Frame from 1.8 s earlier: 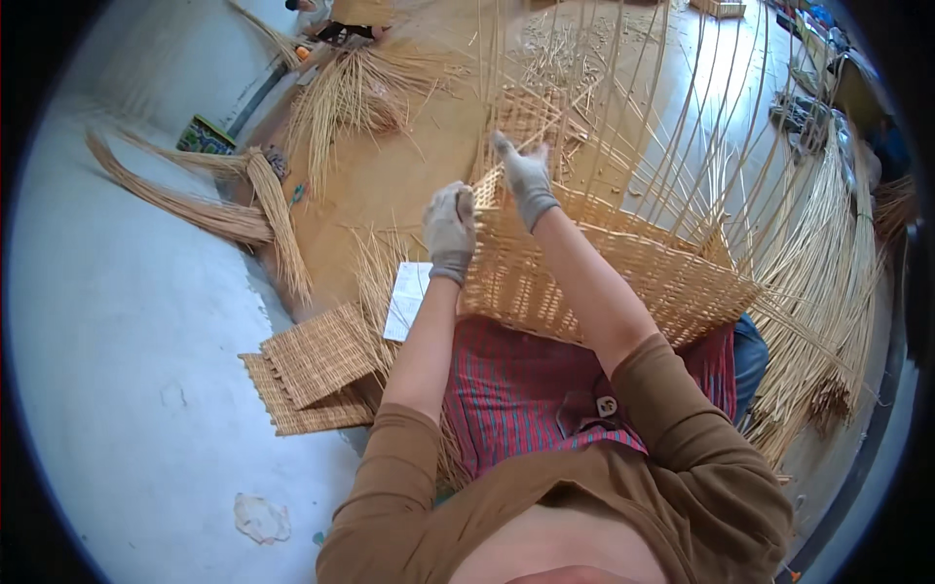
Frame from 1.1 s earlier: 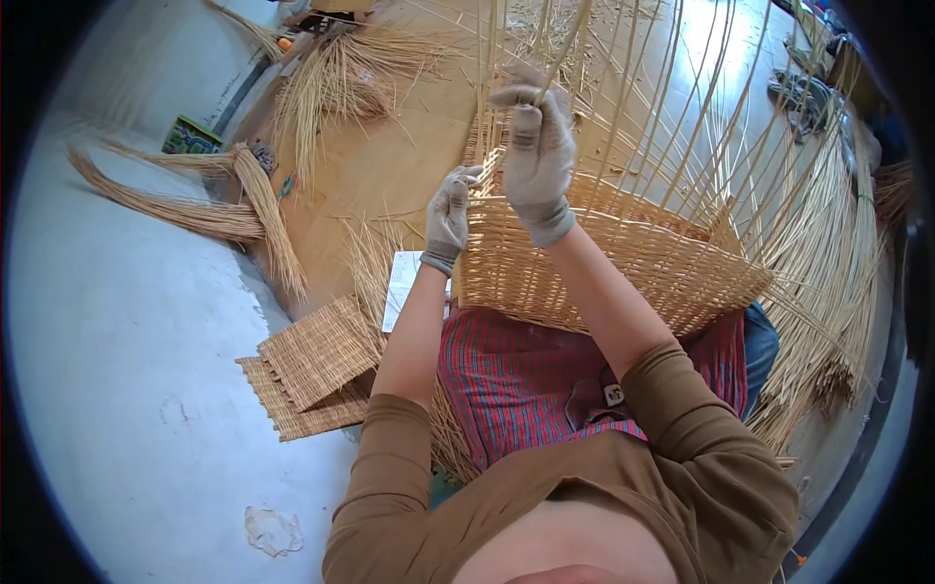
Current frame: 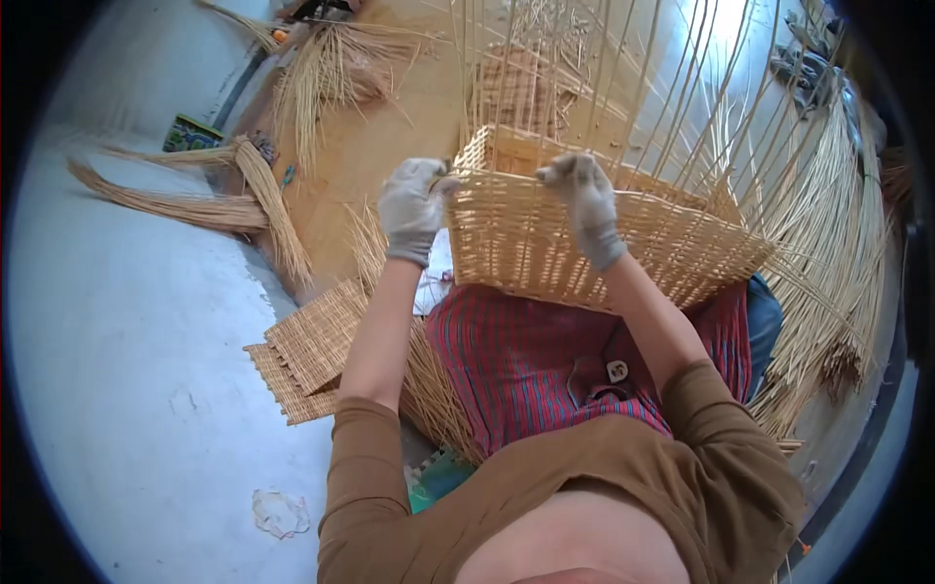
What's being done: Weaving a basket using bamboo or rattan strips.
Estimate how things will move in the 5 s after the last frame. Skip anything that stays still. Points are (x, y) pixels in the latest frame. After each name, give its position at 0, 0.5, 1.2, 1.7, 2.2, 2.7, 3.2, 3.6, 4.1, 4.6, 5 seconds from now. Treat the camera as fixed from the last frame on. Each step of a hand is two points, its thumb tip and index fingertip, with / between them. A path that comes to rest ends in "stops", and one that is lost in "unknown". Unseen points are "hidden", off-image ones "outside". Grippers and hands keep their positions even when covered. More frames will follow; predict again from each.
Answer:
rectangular wicker basket with loose strip ends: (592, 234) (599, 229) (601, 228) (600, 231) (600, 227) (609, 231) (624, 229) (603, 227) (601, 172) (624, 183) (608, 187)
left hand: (464, 177)/(450, 162) (506, 162)/(501, 168) (540, 155)/(509, 157) (565, 211)/(586, 165) (620, 216)/(645, 183) (679, 227)/(715, 204) (724, 254)/(747, 228) (506, 244)/(477, 215) (510, 236)/(473, 207) (670, 170)/(675, 132) (715, 160)/(716, 118)
right hand: (582, 165)/(560, 173) (585, 169)/(589, 159) (619, 192)/(609, 184) (630, 123)/(638, 85) (713, 161)/(717, 148) (769, 225)/(800, 211) (782, 263)/(802, 254) (711, 256)/(716, 263) (748, 185)/(756, 195) (755, 155)/(777, 135) (723, 140)/(745, 125)

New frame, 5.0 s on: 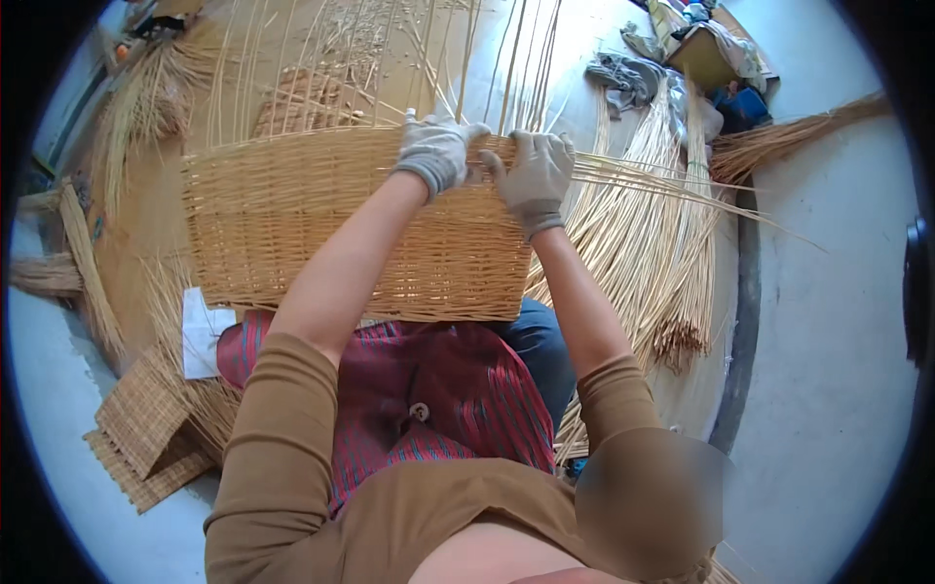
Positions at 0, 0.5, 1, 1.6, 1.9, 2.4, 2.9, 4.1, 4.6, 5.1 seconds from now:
rectangular wicker basket with loose strip ends: (358, 223) (372, 223) (368, 241) (373, 218) stops
small tape measure: (419, 412) (419, 412) (419, 412) (422, 382) (423, 364) (452, 382) (517, 319) (495, 321) (508, 320) (517, 319)
left hand: (476, 177)/(481, 131) (360, 163)/(345, 123) (341, 194)/(332, 142) (384, 341)/(376, 317) (423, 382)/(416, 359) (409, 348)/(408, 355) (408, 352)/(411, 346) (416, 391)/(417, 390) (433, 393)/(432, 390) (454, 399)/(453, 393)
right hand: (484, 155)/(516, 134) (411, 160)/(432, 115) (364, 234)/(360, 216) (414, 425)/(409, 412) (420, 343)/(412, 339) (445, 372)/(454, 366) (506, 283)/(496, 301) (491, 296)/(487, 305) (497, 317)/(492, 316) (522, 296)/(514, 301)

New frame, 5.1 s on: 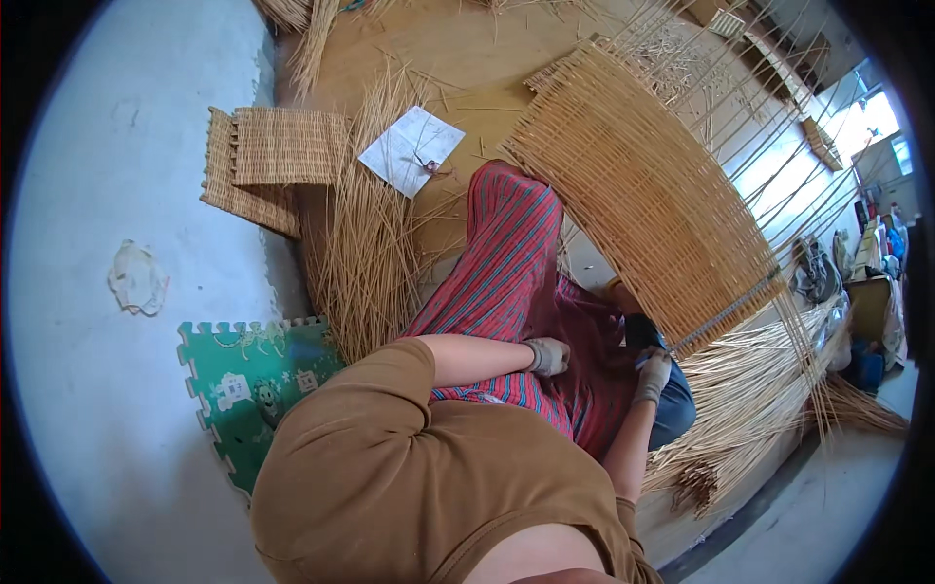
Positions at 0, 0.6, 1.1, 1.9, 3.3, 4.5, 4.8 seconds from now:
rectangular wicker basket with loose strip ends: (643, 197) (643, 197) (643, 197) (638, 194) (707, 175) (741, 200) (737, 195)
small tape measure: (647, 358) (645, 356) (643, 357) (614, 334) hidden (566, 399) (674, 371)
left hand: (563, 370)/(562, 366) (564, 369)/(561, 365) (563, 369)/(560, 365) (705, 293)/(715, 288) (694, 138)/(680, 103) (744, 121)/(720, 112) (734, 118)/(706, 109)
right hand: (660, 346)/(652, 345) (660, 344)/(651, 345) (659, 344)/(649, 344) (635, 323)/(616, 320) (568, 330)/(572, 327) (574, 393)/(573, 395) (691, 367)/(681, 361)

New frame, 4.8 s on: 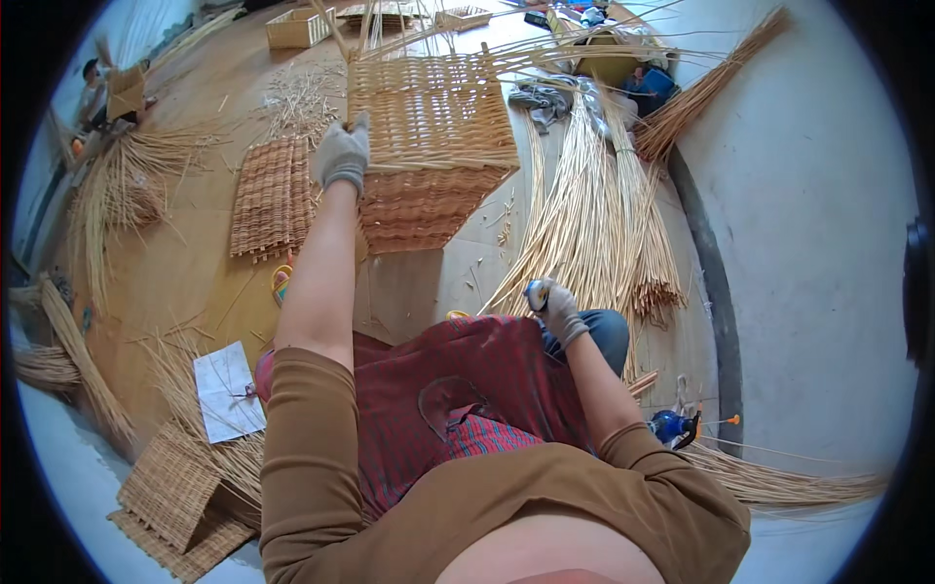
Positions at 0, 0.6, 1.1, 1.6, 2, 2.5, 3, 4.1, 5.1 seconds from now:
rectangular wicker basket with loose strip ends: (431, 146) (423, 166) (419, 163) (397, 198) (386, 266) (406, 266) (404, 265) (410, 269) (421, 271)
small tape measure: (536, 295) (498, 370) (653, 270) (614, 319) (489, 347) (516, 408) (546, 424) stops
left hand: (364, 114)/(343, 131) (362, 184)/(341, 192) (343, 186)/(330, 197) (335, 245)/(326, 246) (354, 333)/(338, 326) (474, 335)/(473, 303) (516, 278)/(505, 223) (511, 189)/(500, 172) (362, 322)/(351, 311)
right hand: (542, 278)/(531, 284) (488, 380)/(500, 384) (656, 259)/(642, 268) (631, 305)/(610, 305) (505, 319)/(484, 330) (514, 422)/(507, 404) (566, 244)/(562, 233) (500, 237)/(518, 222) (460, 248)/(460, 251)

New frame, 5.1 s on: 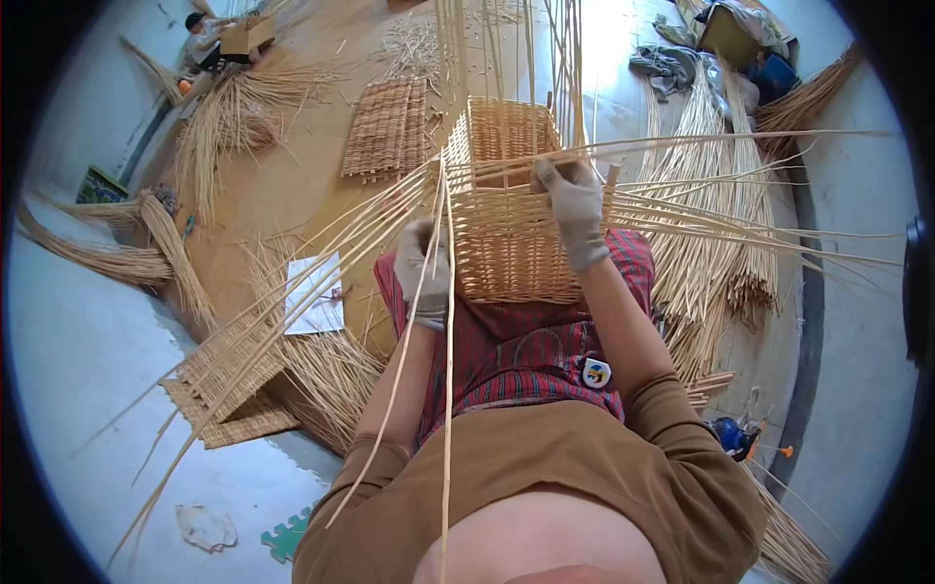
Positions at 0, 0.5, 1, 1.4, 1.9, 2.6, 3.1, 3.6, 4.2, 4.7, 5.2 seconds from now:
left hand: (440, 229)/(433, 219) (485, 184)/(486, 180) (490, 175)/(496, 180) (488, 173)/(495, 179) (509, 166)/(501, 178) (550, 168)/(544, 178) (583, 156)/(564, 170) (565, 174)/(588, 150) (556, 221)/(578, 195) (427, 241)/(431, 225) (394, 153)/(402, 128)
right hand: (538, 171)/(540, 176) (586, 180)/(595, 174) (512, 95)/(506, 46) (494, 81)/(494, 25) (589, 167)/(576, 171) (569, 72)/(569, 41) (665, 178)/(657, 165) (587, 169)/(586, 170) (601, 187)/(605, 174) (421, 330)/(410, 300) (525, 246)/(522, 257)

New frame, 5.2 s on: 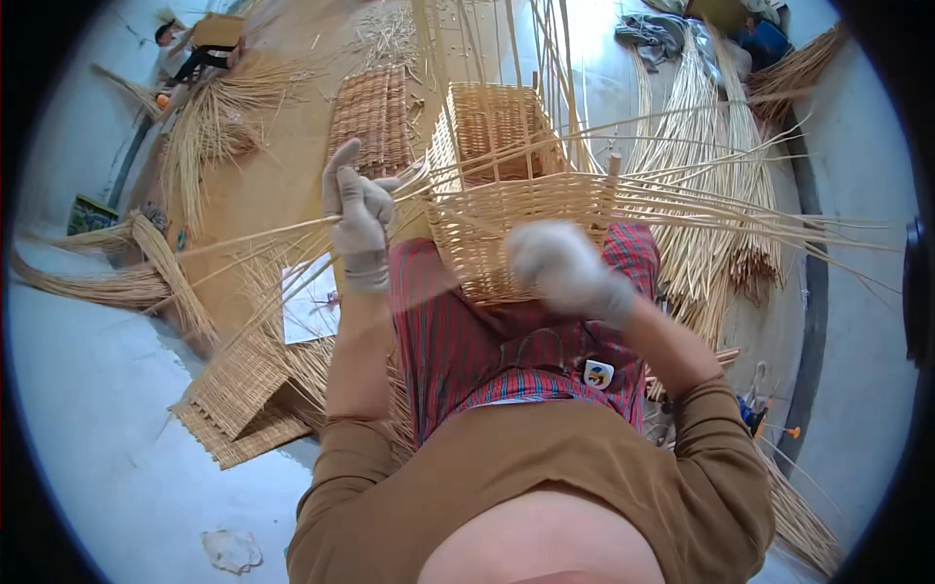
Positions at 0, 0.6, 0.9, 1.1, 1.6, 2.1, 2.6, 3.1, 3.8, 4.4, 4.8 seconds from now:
left hand: (363, 169)/(369, 138) (469, 196)/(429, 159) (473, 195)/(431, 150) (464, 189)/(431, 151) (459, 181)/(433, 149) (442, 180)/(440, 164) (450, 186)/(443, 191) (442, 189)/(433, 180) (516, 170)/(514, 180) (515, 163)/(513, 176) (540, 149)/(504, 145)
right hand: (511, 259)/(510, 269) (583, 174)/(577, 167) (581, 185)/(571, 176) (552, 174)/(541, 158) (479, 90)/(506, 40) (476, 137)/(467, 111) (508, 163)/(502, 150) (454, 126)/(454, 123) (570, 147)/(573, 130) (529, 83)/(511, 38) (617, 174)/(618, 164)

